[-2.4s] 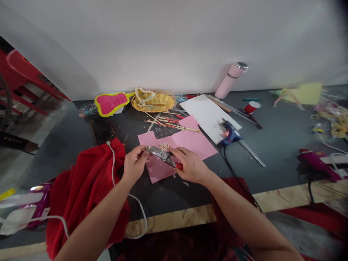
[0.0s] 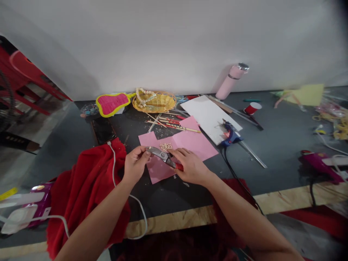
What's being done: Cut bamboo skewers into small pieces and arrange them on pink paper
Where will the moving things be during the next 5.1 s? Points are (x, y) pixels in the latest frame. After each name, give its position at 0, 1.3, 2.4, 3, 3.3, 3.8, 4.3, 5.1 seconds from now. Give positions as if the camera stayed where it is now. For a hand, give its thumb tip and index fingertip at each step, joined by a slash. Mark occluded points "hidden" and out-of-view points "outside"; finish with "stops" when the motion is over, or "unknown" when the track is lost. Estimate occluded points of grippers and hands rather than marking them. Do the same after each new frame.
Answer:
right hand: (177, 168)/(167, 151) (175, 166)/(170, 161) (171, 167)/(170, 148) (173, 170)/(166, 151) stops

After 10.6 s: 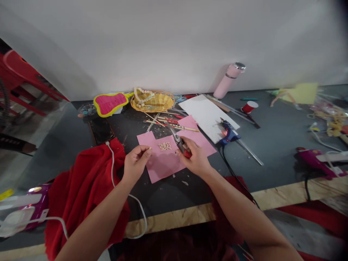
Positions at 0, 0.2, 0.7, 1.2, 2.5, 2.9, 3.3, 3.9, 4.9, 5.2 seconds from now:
red-handled cutting shears: (179, 142) (179, 142) (182, 136) (185, 136) (188, 139) stops
left hand: (151, 152)/(152, 152) (153, 152)/(153, 153) (150, 151)/(151, 146) (155, 157)/(156, 144) (146, 154)/(150, 143) (146, 155)/(150, 143) (146, 155)/(151, 143) (147, 154)/(151, 143) (152, 156)/(154, 145) (154, 157)/(154, 146)
right hand: (180, 152)/(179, 137) (180, 152)/(178, 137) (182, 147)/(184, 132) (185, 144)/(188, 132) (164, 154)/(157, 149) (168, 146)/(159, 143) (169, 150)/(159, 149) (168, 133)/(163, 130) (170, 144)/(163, 143) (174, 147)/(164, 144)

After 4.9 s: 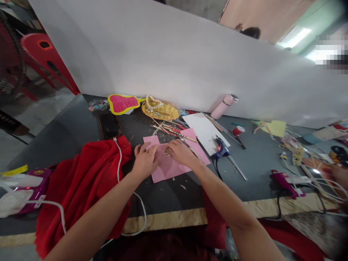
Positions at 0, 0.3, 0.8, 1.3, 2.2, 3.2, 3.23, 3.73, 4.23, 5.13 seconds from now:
left hand: (157, 157)/(160, 148) (159, 159)/(160, 148) (160, 160)/(164, 158) (166, 161)/(168, 153) (154, 154)/(159, 151) (168, 143)/(173, 137) (169, 141)/(173, 136) (169, 132)/(171, 133) unknown
right hand: (173, 149)/(167, 147) (176, 153)/(168, 148) (197, 151)/(191, 147) (195, 151)/(190, 149) (196, 151)/(192, 152) (201, 147)/(197, 147) (201, 147)/(197, 147) (200, 147)/(196, 149) (201, 148)/(198, 153) (186, 154)/(183, 147)

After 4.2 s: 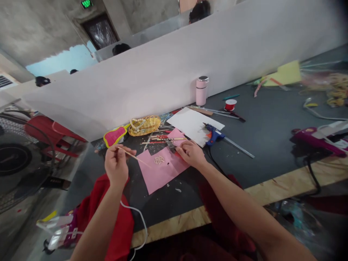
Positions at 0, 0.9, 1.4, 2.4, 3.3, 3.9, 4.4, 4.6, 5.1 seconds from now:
long bamboo skewer: hidden (134, 195) (139, 197) stops
right hand: (178, 148)/(180, 153) (163, 160)/(159, 154) (164, 158)/(163, 157) (164, 164)/(163, 164) (158, 171)/(156, 172) (157, 175)/(154, 175) stops

